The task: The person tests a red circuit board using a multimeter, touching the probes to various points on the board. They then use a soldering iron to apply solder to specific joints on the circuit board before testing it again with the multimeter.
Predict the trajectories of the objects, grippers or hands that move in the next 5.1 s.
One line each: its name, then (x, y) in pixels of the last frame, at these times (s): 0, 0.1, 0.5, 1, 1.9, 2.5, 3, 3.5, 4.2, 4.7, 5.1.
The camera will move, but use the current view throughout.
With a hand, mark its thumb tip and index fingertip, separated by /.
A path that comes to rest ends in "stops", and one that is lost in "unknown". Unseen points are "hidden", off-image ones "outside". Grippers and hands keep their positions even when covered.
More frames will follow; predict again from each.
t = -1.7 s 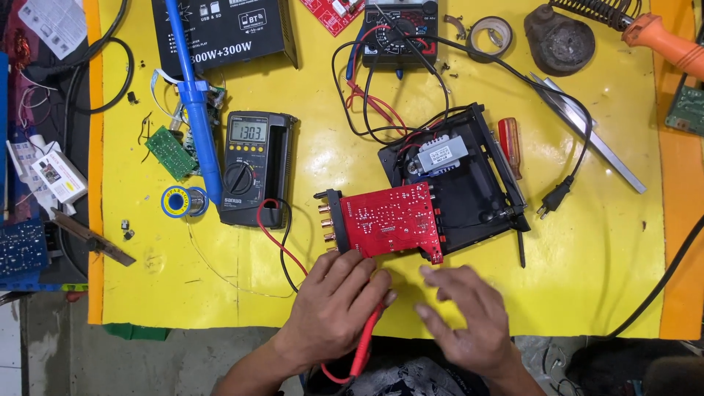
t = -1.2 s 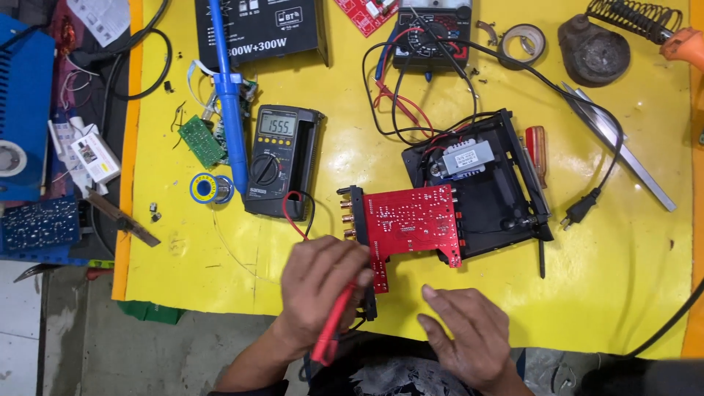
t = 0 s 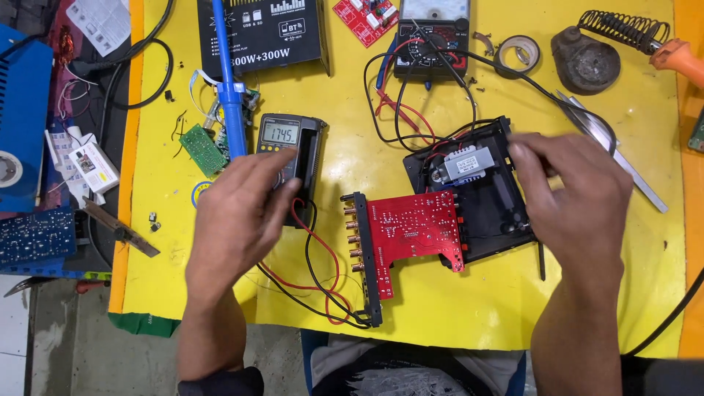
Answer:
analog multimeter's red probe: (397, 110) (397, 110) (397, 110) (397, 110) (387, 163) (378, 210) (396, 222) (409, 242) (418, 245) (414, 250) (412, 249)
analog multimeter's black probe: (432, 47) (432, 47) (430, 48) (458, 19) (554, 89) (525, 232) (508, 230) (515, 237) (513, 237) (506, 239) (505, 238)
left hand: (296, 184)/(293, 151) (341, 181)/(341, 152) (385, 134)/(378, 114) (387, 121)/(388, 90) (381, 76)/(373, 76) (387, 222)/(396, 220) (412, 229)/(420, 216) (429, 245)/(434, 232) (432, 246)/(437, 239) (430, 253)/(432, 242) (431, 251)/(433, 241)
right hand: (519, 143)/(513, 143) (497, 103)/(493, 102) (443, 65)/(454, 43) (470, 53)/(485, 39) (534, 115)/(586, 63) (514, 230)/(528, 223) (504, 228)/(491, 230) (479, 241)/(489, 234) (480, 232)/(488, 229) (473, 232)/(474, 229) (474, 231)/(475, 229)

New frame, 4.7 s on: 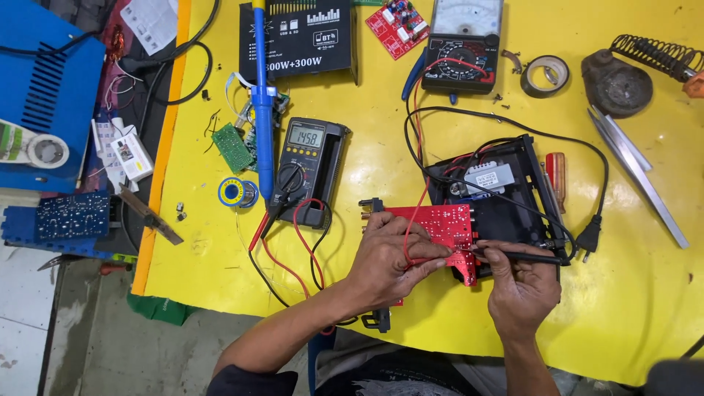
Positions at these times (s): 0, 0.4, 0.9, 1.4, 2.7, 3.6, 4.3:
analog multimeter's red probe: (429, 260) (427, 258) (428, 258) (428, 257) (416, 249) (399, 237) (371, 255)
left hand: (445, 265)/(447, 253) (446, 263)/(448, 252) (446, 263)/(448, 252) (446, 263)/(448, 252) (436, 251)/(440, 246) (422, 234)/(430, 229) (389, 262)/(392, 258)
right hand: (490, 247)/(491, 245) (491, 247)/(492, 244) (492, 246)/(489, 245) (492, 245)/(490, 245) (508, 246)/(512, 245) (490, 245)/(499, 241) (493, 269)/(495, 265)

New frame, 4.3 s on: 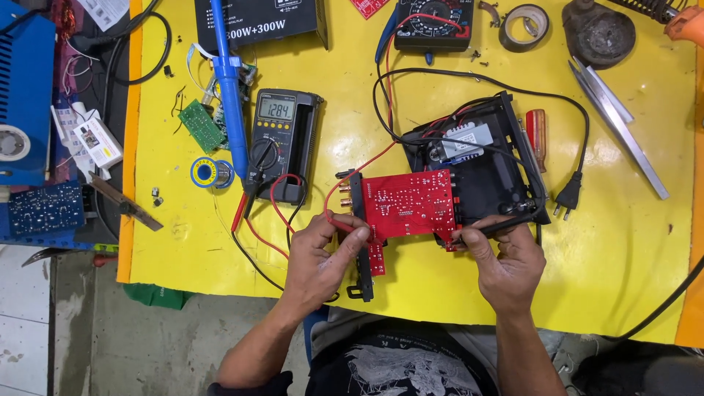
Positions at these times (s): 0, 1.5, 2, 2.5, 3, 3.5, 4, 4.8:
analog multimeter's red probe: (345, 227) (358, 226) (353, 225) (354, 223) (361, 223) stops
analog multimeter's black probe: (497, 225) (469, 229) (485, 226) (484, 226) (478, 230) stops
left hand: (364, 232)/(368, 228) (374, 226)/(374, 215) (372, 222)/(373, 213) (374, 219)/(372, 207) (381, 220)/(379, 208) stops
right hand: (471, 233)/(473, 228) (438, 221)/(446, 217) (454, 220)/(461, 214) (455, 220)/(460, 213) (450, 221)/(454, 217) stops

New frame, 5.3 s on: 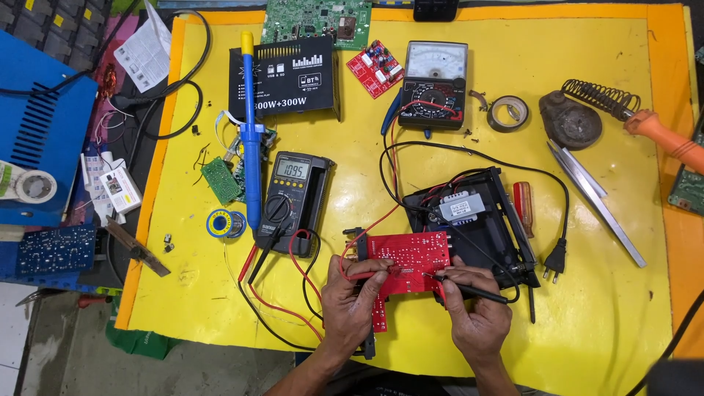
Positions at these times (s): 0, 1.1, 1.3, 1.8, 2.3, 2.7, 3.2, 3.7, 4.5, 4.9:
analog multimeter's red probe: (366, 275) (366, 275) (367, 275) (366, 275) (367, 275) (367, 275) (366, 272) (364, 273) (356, 273) (352, 272)

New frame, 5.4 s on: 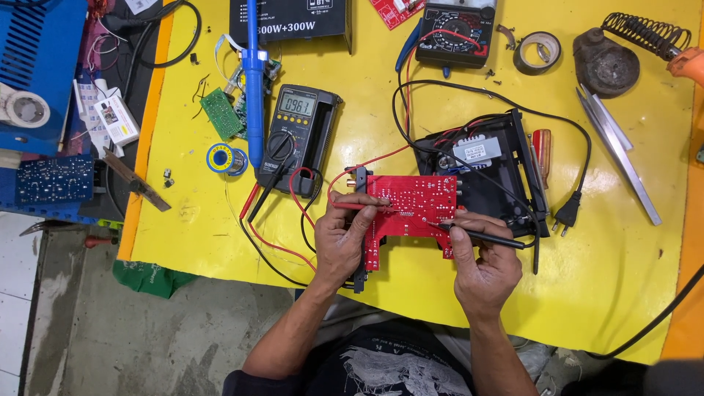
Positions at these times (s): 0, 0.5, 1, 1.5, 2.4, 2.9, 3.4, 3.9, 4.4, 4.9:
red circuit board with black front panel: (407, 206) (413, 209) (404, 194) (403, 190) (395, 188) (397, 191) (403, 200) (411, 198) (408, 218) (412, 216)
analog multimeter's red probe: (354, 206) (358, 201) (343, 160) (304, 171) (304, 171) (304, 171) (304, 171) (304, 171) (349, 166) (418, 38)
analog multimeter's black probe: (488, 236) (499, 238) (510, 235) (469, 167) stops
left hand: (372, 207)/(376, 205) (376, 205)/(379, 200) (359, 166)/(365, 159) (358, 232)/(349, 213) (384, 205)/(397, 208) (388, 208)/(400, 203) (384, 192)/(390, 196) (408, 207)/(412, 188) (430, 225)/(413, 251) (413, 230)/(421, 232)
right hand: (460, 230)/(464, 223) (470, 233)/(473, 226) (483, 234)/(483, 232) (393, 273)/(421, 216) (397, 251)/(409, 224) (399, 252)/(413, 227) (450, 231)/(455, 203) (455, 233)/(464, 210) (412, 180)/(409, 158) (428, 53)/(412, 28)

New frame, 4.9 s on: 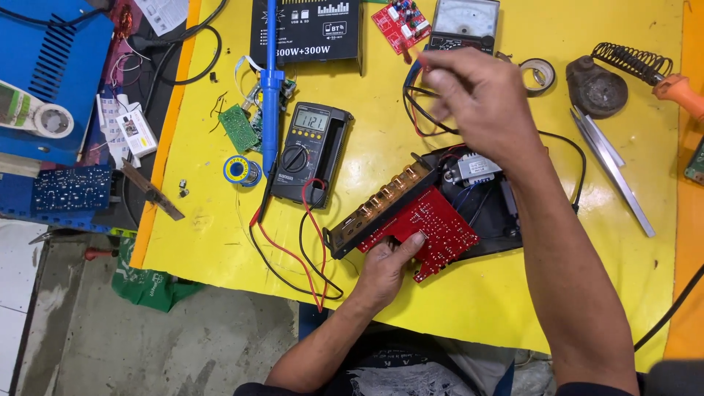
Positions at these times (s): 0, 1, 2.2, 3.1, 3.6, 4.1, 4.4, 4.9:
red circuit board with black front panel: (418, 225) (419, 232) (419, 234) (389, 225) (404, 242) (405, 243) (413, 226) (417, 208)
analog multimeter's red probe: (424, 64) (372, 121) stops
black amplifier chassis with transformer: (485, 196) (485, 196) (485, 196) (485, 196) (485, 196) (485, 196) (487, 174) (489, 156)
left hand: (419, 239)/(427, 241) (440, 268)/(433, 216) (397, 277)/(362, 229) (385, 273)/(388, 255) (389, 316)/(399, 313) (405, 298)/(371, 243) (414, 280)/(380, 227) (421, 263)/(391, 220)
right hand: (435, 78)/(421, 56) (462, 243)/(465, 226) (472, 224)/(510, 173) (418, 292)/(421, 245) (453, 292)/(439, 256) (456, 290)/(443, 258) (463, 270)/(450, 239) (466, 251)/(456, 219)

